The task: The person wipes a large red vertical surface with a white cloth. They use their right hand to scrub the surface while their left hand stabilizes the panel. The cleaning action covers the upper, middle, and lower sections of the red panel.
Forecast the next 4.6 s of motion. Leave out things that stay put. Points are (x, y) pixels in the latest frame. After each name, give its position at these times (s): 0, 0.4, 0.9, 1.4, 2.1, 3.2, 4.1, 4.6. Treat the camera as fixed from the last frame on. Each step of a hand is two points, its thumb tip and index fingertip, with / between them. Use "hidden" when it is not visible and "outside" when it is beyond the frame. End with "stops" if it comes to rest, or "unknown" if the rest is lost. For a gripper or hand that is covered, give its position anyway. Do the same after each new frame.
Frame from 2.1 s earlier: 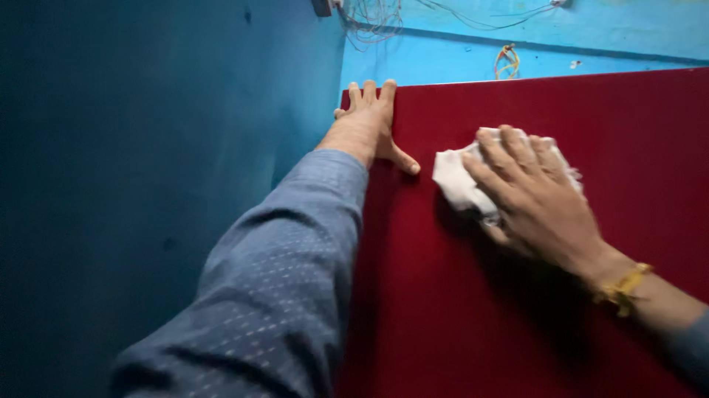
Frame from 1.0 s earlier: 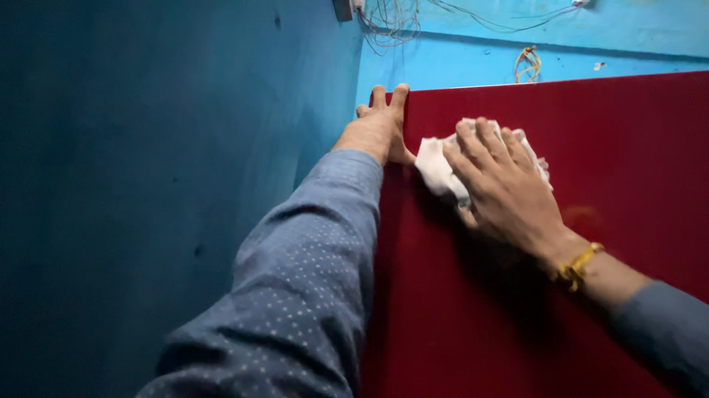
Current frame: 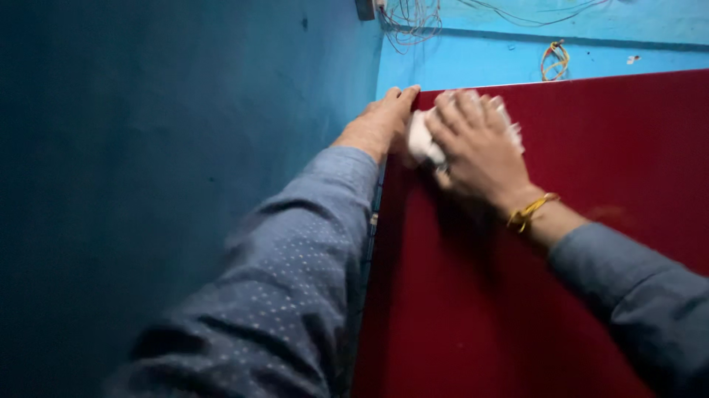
white cloth: (463, 133) (444, 167) (487, 65) (435, 160) (494, 97) (478, 118) (478, 178) (456, 189)
left hand: (408, 168)/(417, 86) (377, 173)/(401, 97) (407, 175)/(410, 103) (396, 174)/(396, 122) (372, 167)/(402, 119) (377, 183)/(408, 121) (417, 218)/(401, 150) (412, 225)/(383, 174)
right hand: (438, 166)/(432, 113) (435, 204)/(411, 155) (451, 97)/(460, 36) (418, 192)/(403, 146) (459, 125)/(450, 75) (442, 159)/(430, 111) (464, 207)/(432, 169) (437, 233)/(413, 184)

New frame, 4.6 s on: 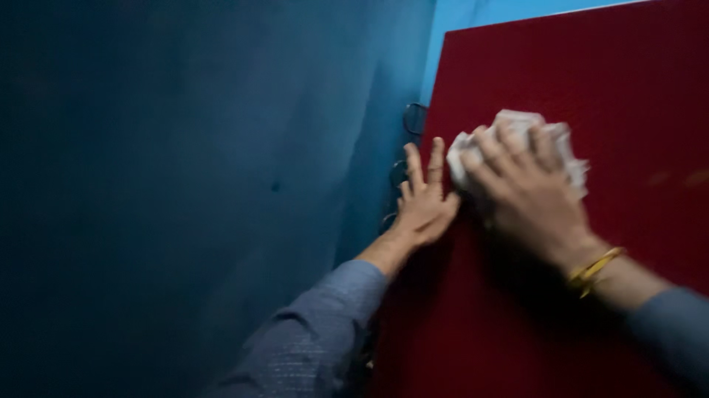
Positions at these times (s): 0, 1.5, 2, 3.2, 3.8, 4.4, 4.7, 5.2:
white cloth: (515, 158) (480, 234) (513, 137) (502, 194) (528, 243) (580, 181) (559, 268) (670, 85)
left hand: (462, 195)/(436, 141) (432, 248)/(399, 200) (432, 233)/(395, 203) (448, 296)/(386, 223) (440, 280)/(426, 199) (484, 212)/(482, 160) (503, 202)/(491, 160) (577, 212)/(536, 155)
right hand: (489, 204)/(467, 150) (466, 262)/(431, 222) (472, 164)/(464, 120) (471, 236)/(454, 180) (525, 273)/(476, 230) (564, 207)/(519, 170) (558, 300)/(500, 263) (567, 222)/(552, 176)

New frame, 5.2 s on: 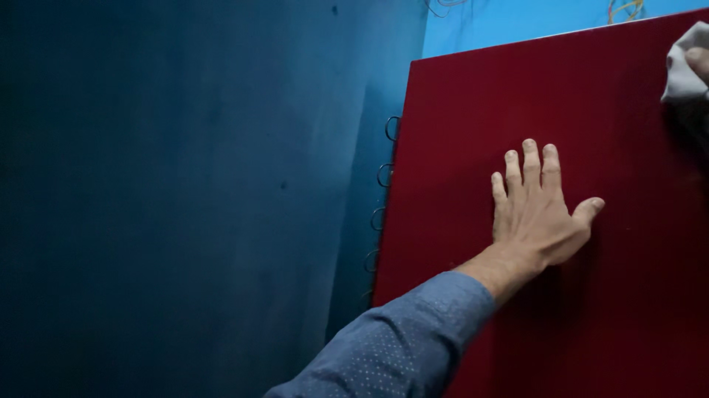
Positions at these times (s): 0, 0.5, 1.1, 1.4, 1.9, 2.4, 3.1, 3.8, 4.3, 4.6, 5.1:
white cloth: (689, 64) (673, 183) outside outside outside outside outside outside (665, 228) (641, 117) (535, 250)
left hand: (597, 202)/(546, 147) (591, 207)/(546, 135) (634, 219)/(553, 144) (645, 210)/(550, 139) (636, 206)/(529, 145) (639, 212)/(527, 146) (639, 216)/(527, 150) (623, 231)/(528, 155) (559, 260)/(518, 149) (530, 243)/(508, 151) (480, 306)/(461, 240)
right hand: (587, 214)/(570, 168) (622, 241)/(621, 186) (695, 191)/outside (708, 177)/outside outside outside outside (649, 238)/(636, 180) (607, 275)/(592, 214) (576, 146)/(591, 104) (506, 292)/(488, 241)

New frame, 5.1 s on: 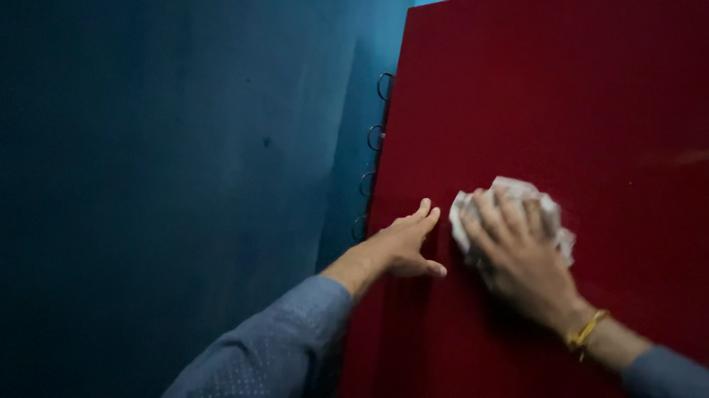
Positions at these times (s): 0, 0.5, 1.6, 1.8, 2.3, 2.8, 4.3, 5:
white cloth: (510, 223) (575, 141) (539, 73) (547, 38) (459, 173) (551, 72) (563, 112) (531, 240)
left hand: (445, 276)/(436, 208) (443, 294)/(442, 222) (425, 264)/(392, 220) (430, 267)/(397, 208) (431, 294)/(406, 239) (444, 283)/(405, 232) (462, 307)/(414, 242) (472, 332)/(424, 252)
right hand: (474, 264)/(462, 210) (521, 166)/(516, 122) (515, 110)/(486, 69) (516, 68)/(487, 33) (442, 222)/(403, 184) (519, 136)/(481, 97) (527, 159)/(488, 123) (522, 292)/(462, 251)

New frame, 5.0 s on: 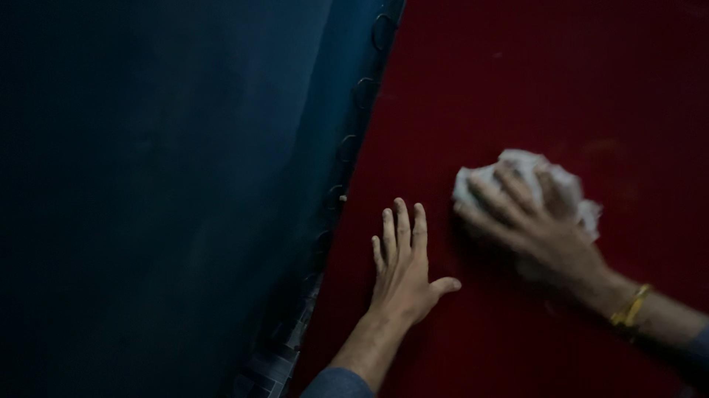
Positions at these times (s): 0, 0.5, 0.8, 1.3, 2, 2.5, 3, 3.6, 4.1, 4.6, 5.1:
white cloth: (525, 199) (557, 104) (494, 231) (585, 137) (542, 163) (554, 198) (569, 237) outside (693, 266) outside (650, 286)
left hand: (461, 286)/(417, 208) (462, 281)/(419, 205) (458, 285)/(419, 201) (463, 274)/(421, 203) (458, 239)/(405, 191) (484, 214)/(418, 178) (491, 261)/(439, 208) (538, 298)/(477, 226) (559, 313)/(503, 221) (572, 307)/(503, 217) (560, 317)/(515, 219)
right hand: (508, 249)/(457, 208) (514, 148)/(482, 104) (475, 281)/(427, 244) (547, 197)/(511, 155) (498, 209)/(470, 172) (608, 184)/(582, 138) (509, 282)/(496, 239) outside (600, 289)/(606, 244) (682, 206)/outside (573, 310)/(564, 265)

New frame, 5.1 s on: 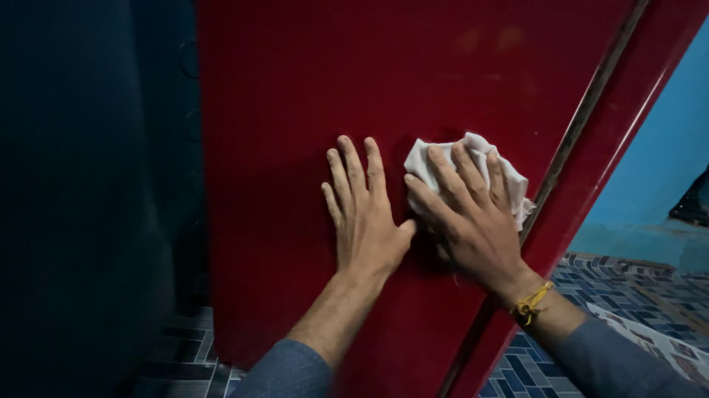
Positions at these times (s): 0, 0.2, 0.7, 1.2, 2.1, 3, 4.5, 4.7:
white cloth: (468, 186) (517, 147) (569, 58) (511, 170) (480, 63) (556, 80) (489, 168) (470, 221)
left hand: (410, 223)/(367, 141) (419, 224)/(371, 140) (408, 225)/(368, 144) (410, 226)/(368, 147) (409, 235)/(367, 150) (404, 227)/(360, 151) (387, 250)/(365, 190) (387, 251)/(367, 191)
right hand: (417, 215)/(408, 178) (449, 171)/(459, 126) (504, 95)/(516, 30) (453, 194)/(464, 153) (415, 110)/(416, 48) (492, 104)/(511, 43) (449, 208)/(451, 160) (429, 259)/(417, 219)

